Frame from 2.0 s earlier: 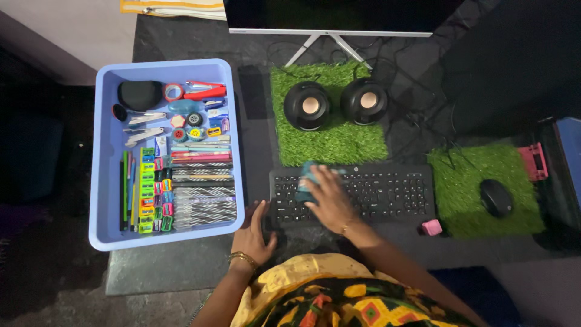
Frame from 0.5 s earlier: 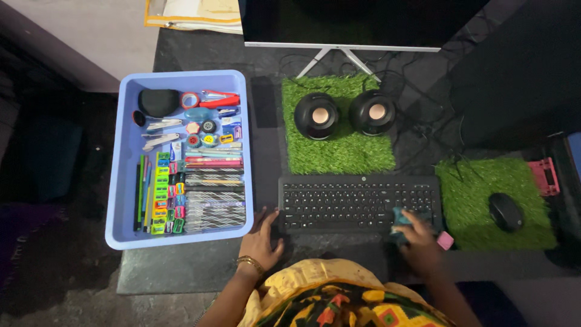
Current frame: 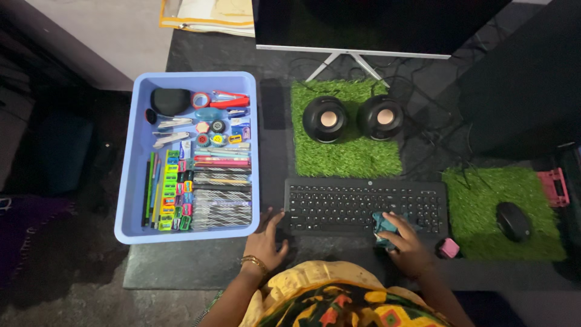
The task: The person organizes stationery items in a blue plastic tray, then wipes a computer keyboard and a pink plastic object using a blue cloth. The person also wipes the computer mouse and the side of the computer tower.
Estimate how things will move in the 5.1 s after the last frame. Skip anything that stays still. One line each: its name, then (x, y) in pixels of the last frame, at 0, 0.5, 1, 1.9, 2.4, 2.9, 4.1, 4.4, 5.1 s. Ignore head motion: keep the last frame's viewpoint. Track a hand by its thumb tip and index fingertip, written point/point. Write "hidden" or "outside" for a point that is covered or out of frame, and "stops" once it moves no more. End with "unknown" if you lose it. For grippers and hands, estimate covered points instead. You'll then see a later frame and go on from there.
teal cloth: (384, 231) (333, 225) (393, 221) (386, 207) (386, 239) (405, 221) (411, 221) (432, 242) (432, 242)
large pink hole punch: (553, 187) (553, 187) (553, 187) (553, 187) (553, 187) (553, 187) (553, 187) (553, 187) (564, 166)
left hand: (284, 242)/(280, 212) (284, 241)/(280, 211) (284, 237)/(279, 208) (287, 235)/(281, 207) (283, 231)/(277, 207) (276, 231)/(271, 207) (364, 254)/(381, 246) (381, 254)/(398, 245) (402, 259)/(414, 241)
right hand: (392, 250)/(381, 235) (324, 257)/(315, 235) (401, 233)/(390, 215) (387, 227)/(390, 199) (392, 262)/(391, 244) (403, 235)/(401, 227) (396, 245)/(398, 233) (452, 249)/(454, 236) (565, 175)/(577, 170)

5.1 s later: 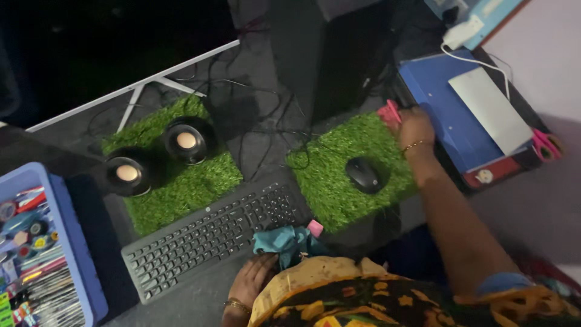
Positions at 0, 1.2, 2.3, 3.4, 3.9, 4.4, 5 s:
large pink hole punch: (391, 114) (230, 239) (177, 234) (206, 236) (225, 235) (227, 233) (230, 232)
small light pink punch: (315, 228) (315, 228) (309, 236) (233, 247) (206, 253) (217, 250) (231, 242)
left hand: (269, 279)/(273, 255) (222, 250)/(219, 210) (135, 241)/(161, 212) (171, 241)/(193, 220) (201, 235)/(217, 218) (212, 240)/(218, 218) (214, 236)/(220, 215)
right hand: (392, 125)/(399, 116) (281, 245)/(284, 223) (320, 252)/(309, 228) (246, 253)/(246, 235) (220, 256)/(214, 243) (227, 254)/(219, 234) (240, 246)/(237, 227)

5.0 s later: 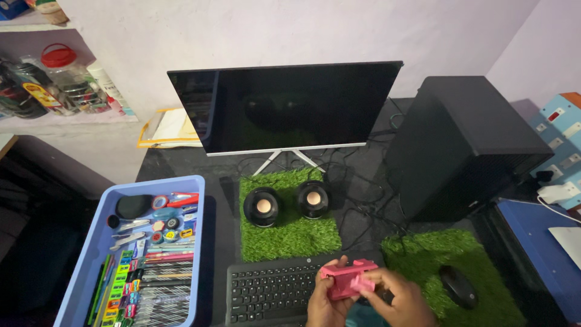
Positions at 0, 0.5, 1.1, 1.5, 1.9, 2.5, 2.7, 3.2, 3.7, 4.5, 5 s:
large pink hole punch: (345, 279) (350, 279) (348, 273) (349, 270) (351, 274) (364, 285) (366, 288) (366, 292) (369, 295) (364, 271) (352, 260)
small light pink punch: (363, 284) (357, 297) (385, 277) (387, 269) (409, 263) (371, 271) (370, 275) (367, 270) (371, 265) (364, 281) (364, 275)
left hand: (329, 278)/(334, 261) (332, 277)/(337, 260) (326, 269)/(336, 256) (330, 273)/(334, 255) (342, 280)/(335, 248) (361, 293)/(351, 250) (362, 296)/(355, 252) (358, 305)/(352, 261) (361, 306)/(351, 263) (342, 276)/(355, 259) (319, 256)/(340, 247)
right hand: (363, 293)/(364, 274) (360, 302)/(360, 288) (387, 285)/(391, 269) (392, 279)/(395, 268) (416, 273)/(417, 257) (374, 281)/(378, 265) (375, 283)/(379, 265) (374, 273)/(376, 256) (374, 271)/(375, 254) (371, 292)/(371, 271) (368, 288)/(370, 275)

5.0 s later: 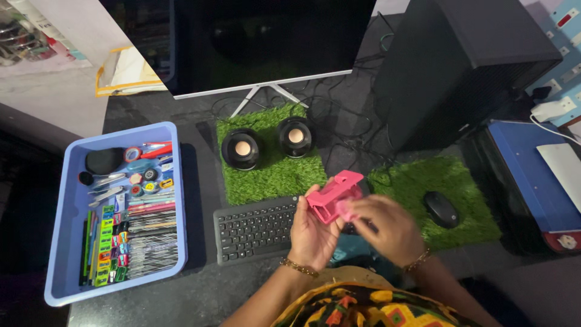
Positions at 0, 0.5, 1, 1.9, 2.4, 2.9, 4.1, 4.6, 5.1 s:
large pink hole punch: (333, 196) (340, 196) (343, 200) (367, 211) (358, 219) (372, 215) (401, 230) (404, 224) (396, 219)
small light pink punch: (345, 210) (350, 211) (394, 220) (391, 220) (390, 220) hidden hidden hidden hidden
left hand: (299, 195)/(320, 185) (304, 195)/(329, 187) (327, 214)/(333, 179) (361, 231)/(355, 194) (367, 232)/(358, 186) (370, 236)/(353, 172) (372, 241)/(378, 217) (374, 244)/(382, 220) (370, 241)/(366, 212)
right hand: (349, 222)/(351, 209) (352, 218)/(353, 206) (396, 226)/(393, 208) (366, 238)/(370, 195) (362, 226)/(373, 207) (370, 230)/(387, 217) (407, 244)/(412, 216) (403, 240)/(407, 207) (403, 238)/(404, 208)

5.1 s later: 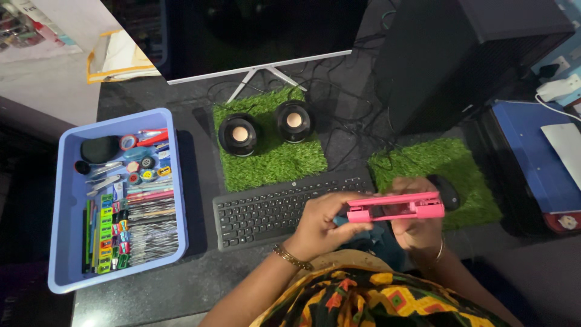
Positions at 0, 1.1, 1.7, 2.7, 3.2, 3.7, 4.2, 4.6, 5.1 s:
large pink hole punch: (396, 207) (370, 184) (368, 185) (390, 209) (385, 205) (382, 219) (391, 231) (391, 235) (386, 232)
left hand: (369, 229)/(365, 200) (323, 173)/(360, 186) (320, 171)/(355, 184) (347, 222)/(366, 203) (350, 231)/(361, 205) (347, 232)/(356, 214) (354, 239)/(362, 231) (351, 236)/(357, 230) (350, 234)/(344, 225)
right hand: (402, 227)/(403, 196) (412, 187)/(400, 166) (406, 193)/(397, 171) (409, 217)/(413, 199) (392, 231)/(412, 199) (405, 237)/(417, 213) (406, 243)/(425, 220) (413, 251)/(429, 231) (414, 246)/(429, 237)

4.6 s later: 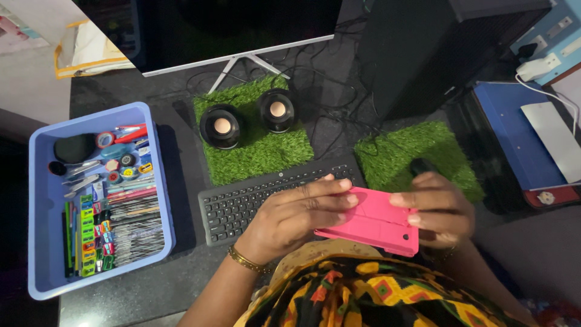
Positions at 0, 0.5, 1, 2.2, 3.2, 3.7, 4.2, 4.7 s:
large pink hole punch: (372, 221) (368, 218) (362, 213) (349, 174) (342, 177) (341, 184) (348, 192) (346, 183)
small light pink punch: hidden hidden hidden hidden (376, 164) (357, 181) (369, 181) (366, 189)
left hand: (333, 225)/(338, 219) (331, 222)/(324, 214) (333, 222)/(331, 196) (341, 202)/(333, 164) (339, 201)/(329, 167) (344, 210)/(334, 170) (356, 219)/(343, 176) (344, 212)/(343, 178)
right hand: (395, 235)/(410, 215) (396, 230)/(410, 220) (388, 221)/(406, 209) (373, 188)/(381, 162) (375, 179)/(392, 146) (361, 190)/(372, 179) (377, 191)/(393, 172) (374, 196)/(370, 183)

